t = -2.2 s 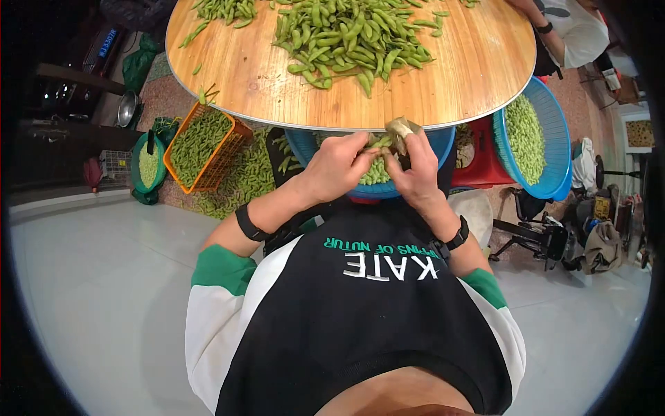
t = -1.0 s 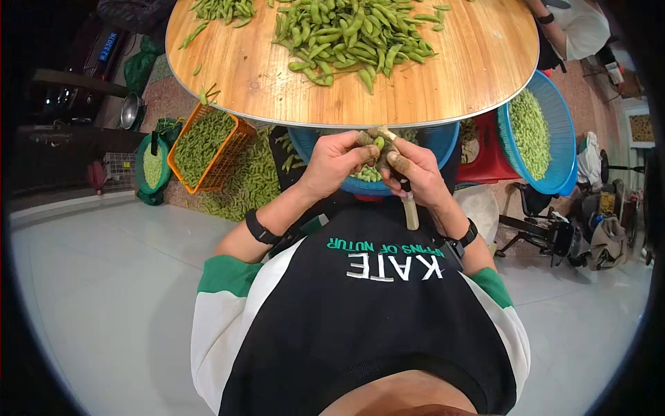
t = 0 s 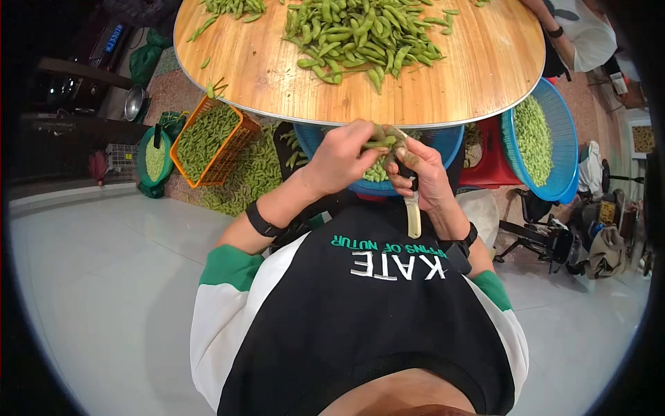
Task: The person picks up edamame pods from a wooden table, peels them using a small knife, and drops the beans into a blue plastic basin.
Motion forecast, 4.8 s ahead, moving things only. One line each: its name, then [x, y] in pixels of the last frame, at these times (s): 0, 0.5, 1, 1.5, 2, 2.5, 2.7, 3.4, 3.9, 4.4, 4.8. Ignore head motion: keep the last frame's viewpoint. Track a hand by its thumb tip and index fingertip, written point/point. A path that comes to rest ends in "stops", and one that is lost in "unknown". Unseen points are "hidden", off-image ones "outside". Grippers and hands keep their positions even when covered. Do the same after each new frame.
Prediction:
small knife with cream handle: [412, 196] [410, 180] [407, 162] [401, 162] [449, 161] [454, 182] [418, 179] [418, 183] [418, 182] [416, 158] [409, 152]
green edamame pod: hidden hidden hidden hidden hidden [382, 88] [399, 127] [397, 129] [396, 138] [391, 145] hidden
left hand: [380, 149]/[372, 136] [382, 146]/[382, 145] [377, 160]/[382, 153] [263, 156]/[268, 150] [329, 132]/[318, 129] [375, 95]/[370, 89] [390, 132]/[390, 131] [390, 134]/[393, 132] [388, 135]/[393, 139] [382, 141]/[382, 148] [296, 99]/[294, 92]
right hand: [402, 150]/[386, 133] [394, 154]/[390, 135] [394, 153]/[402, 133] [394, 163]/[394, 145] [435, 160]/[428, 142] [441, 158]/[429, 132] [410, 140]/[395, 117] [408, 149]/[394, 123] [405, 154]/[393, 135] [401, 150]/[402, 138] [395, 152]/[394, 130]

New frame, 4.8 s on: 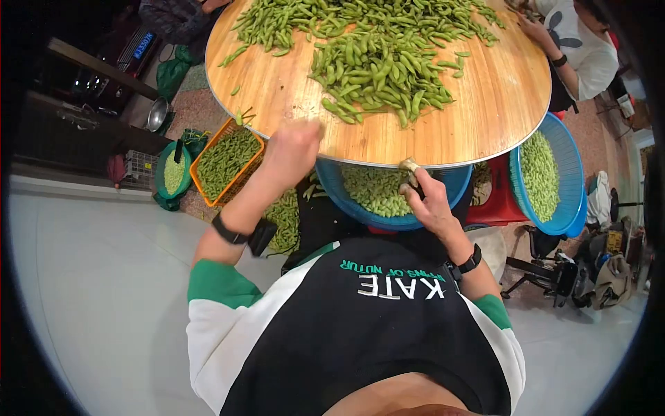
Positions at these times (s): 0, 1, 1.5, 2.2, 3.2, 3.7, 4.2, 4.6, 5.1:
small knife with cream handle: [418, 190] [416, 204] [418, 205] [428, 189] [418, 208] [420, 210] [420, 213] [425, 219] [423, 223]
green edamame pod: hidden [402, 152] [403, 156] [408, 167] hidden hidden hidden hidden hidden
green edamame pod: hidden hidden hidden hidden [363, 120] [405, 151] [407, 158] stops
left hand: [319, 137]/[318, 130] [394, 157]/[398, 154] [394, 159]/[398, 158] [399, 170]/[401, 172] [352, 128]/[354, 117] [398, 163]/[400, 160] [400, 167]/[401, 165] [404, 163]/[406, 164] [402, 171]/[396, 167]
right hand: [405, 189]/[405, 170] [412, 167]/[399, 164] [411, 171]/[401, 150] [408, 179]/[413, 160] [411, 178]/[403, 161] [415, 172]/[397, 162] [414, 176]/[397, 163] [423, 172]/[406, 160] [423, 171]/[407, 160]

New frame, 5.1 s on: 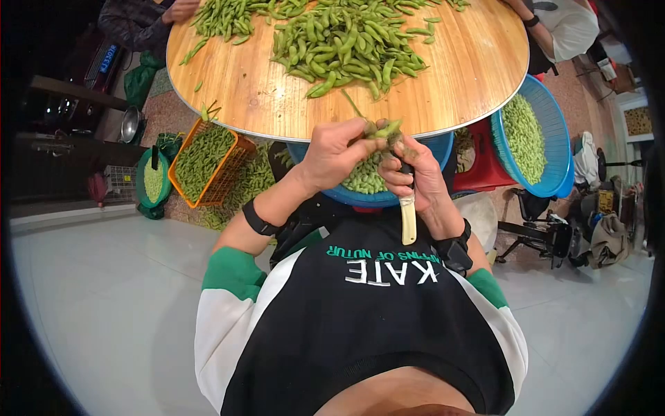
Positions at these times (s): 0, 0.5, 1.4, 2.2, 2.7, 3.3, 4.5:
small knife with cream handle: [407, 198] [410, 161] [410, 156] [396, 164] [394, 174] [395, 177] [402, 176]
green edamame pod: [386, 130] [389, 136] [389, 147] [232, 121] stops
green edamame pod: hidden hidden hidden hidden [307, 85] [373, 114] [388, 122]
left hand: [378, 145]/[371, 141] [377, 152]/[371, 155] [376, 154]/[381, 143] [293, 96]/[298, 86] [311, 92]/[310, 85] [365, 122]/[366, 122] [370, 133]/[370, 130]
right hand: [401, 143]/[382, 132] [392, 149]/[401, 123] [401, 147]/[403, 136] [382, 156]/[387, 148] [382, 137]/[371, 122] [387, 130]/[368, 111] [394, 136]/[386, 125]

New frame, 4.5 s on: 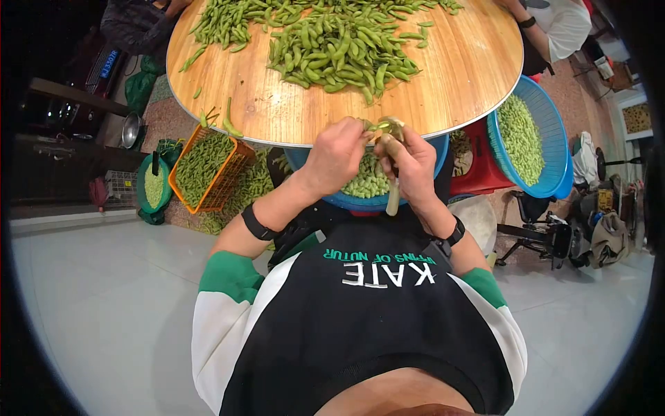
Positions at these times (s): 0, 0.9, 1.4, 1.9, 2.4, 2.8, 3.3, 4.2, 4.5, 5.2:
small knife with cream handle: [395, 179] [402, 169] [395, 171] [404, 171] [399, 188] [398, 189] [393, 199] [401, 203] [400, 203] [408, 176]
green edamame pod: [380, 126] [384, 148] [373, 159] [283, 120] [275, 121] stops
green edamame pod: hidden hidden [345, 137] [345, 137] [365, 127] [361, 139] [371, 141] [381, 141] [378, 139] [384, 143]
left hand: [362, 137]/[363, 133] [374, 156]/[369, 153] [364, 166]/[361, 165] [304, 138]/[303, 127] [356, 127]/[355, 124] [352, 132]/[350, 126] [367, 152]/[365, 146] [368, 147]/[365, 150] [364, 151]/[370, 139] [372, 159]/[366, 160]
right hand: [386, 139]/[378, 129] [386, 149]/[388, 139] [381, 155]/[383, 145] [389, 149]/[383, 139] [388, 148]/[377, 139] [388, 147]/[376, 138] [383, 156]/[364, 146] [395, 152]/[377, 148] [396, 149]/[376, 141] [389, 151]/[390, 135]

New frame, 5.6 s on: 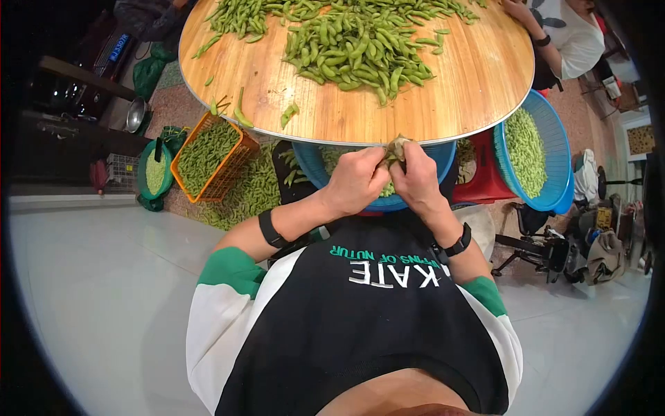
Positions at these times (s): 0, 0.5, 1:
green edamame pod: [391, 156] [389, 161] [273, 96]
left hand: [384, 165]/[382, 163] [380, 168]/[381, 157] [272, 108]/[272, 96]

